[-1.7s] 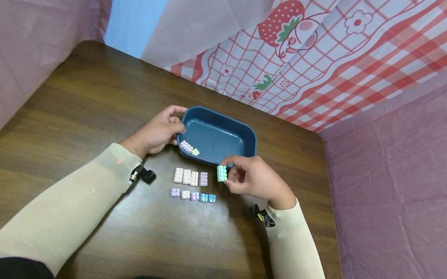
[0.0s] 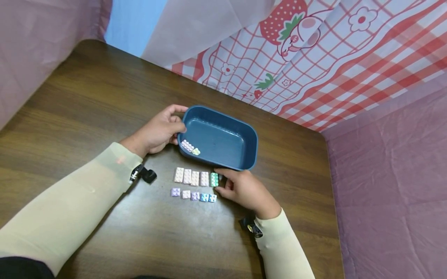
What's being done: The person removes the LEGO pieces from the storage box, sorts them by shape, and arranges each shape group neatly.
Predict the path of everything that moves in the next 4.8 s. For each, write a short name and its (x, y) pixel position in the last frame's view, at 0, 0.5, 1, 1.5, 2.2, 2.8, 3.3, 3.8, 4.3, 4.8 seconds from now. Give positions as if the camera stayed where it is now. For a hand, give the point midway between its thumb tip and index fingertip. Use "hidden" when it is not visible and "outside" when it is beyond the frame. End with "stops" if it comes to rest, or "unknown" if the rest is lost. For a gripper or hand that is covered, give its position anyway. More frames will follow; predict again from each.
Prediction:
right hand: (219, 180) (223, 181) (230, 167) (217, 145) (208, 149) (205, 154) (202, 157) (201, 155) (202, 152) (207, 148)

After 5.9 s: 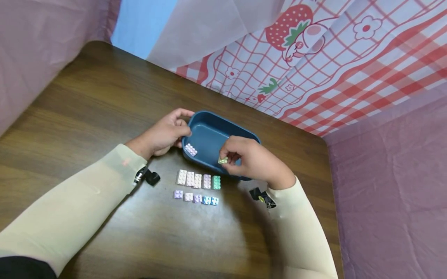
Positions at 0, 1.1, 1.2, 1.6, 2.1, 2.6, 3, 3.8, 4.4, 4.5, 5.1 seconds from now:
small lime green square LEGO brick: (223, 160) (227, 203) stops
right hand: (226, 164) (231, 203) (230, 202) (230, 201) (229, 201) (236, 193) (236, 172) (216, 139) (199, 146) (199, 147) (196, 150)

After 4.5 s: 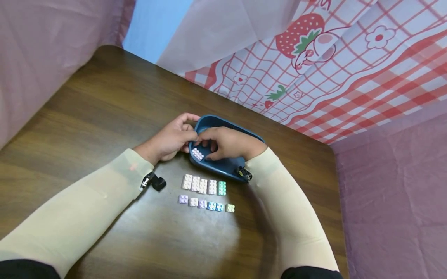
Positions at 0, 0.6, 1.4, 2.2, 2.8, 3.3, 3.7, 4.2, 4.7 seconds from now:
lavender rectangular LEGO brick: (198, 154) (197, 155) (201, 154) (220, 148) (235, 169) (236, 188) (237, 190) (232, 190) (232, 190)
right hand: (205, 151) (203, 155) (206, 155) (224, 152) (240, 172) (241, 189) (241, 191) (237, 191) (236, 191)

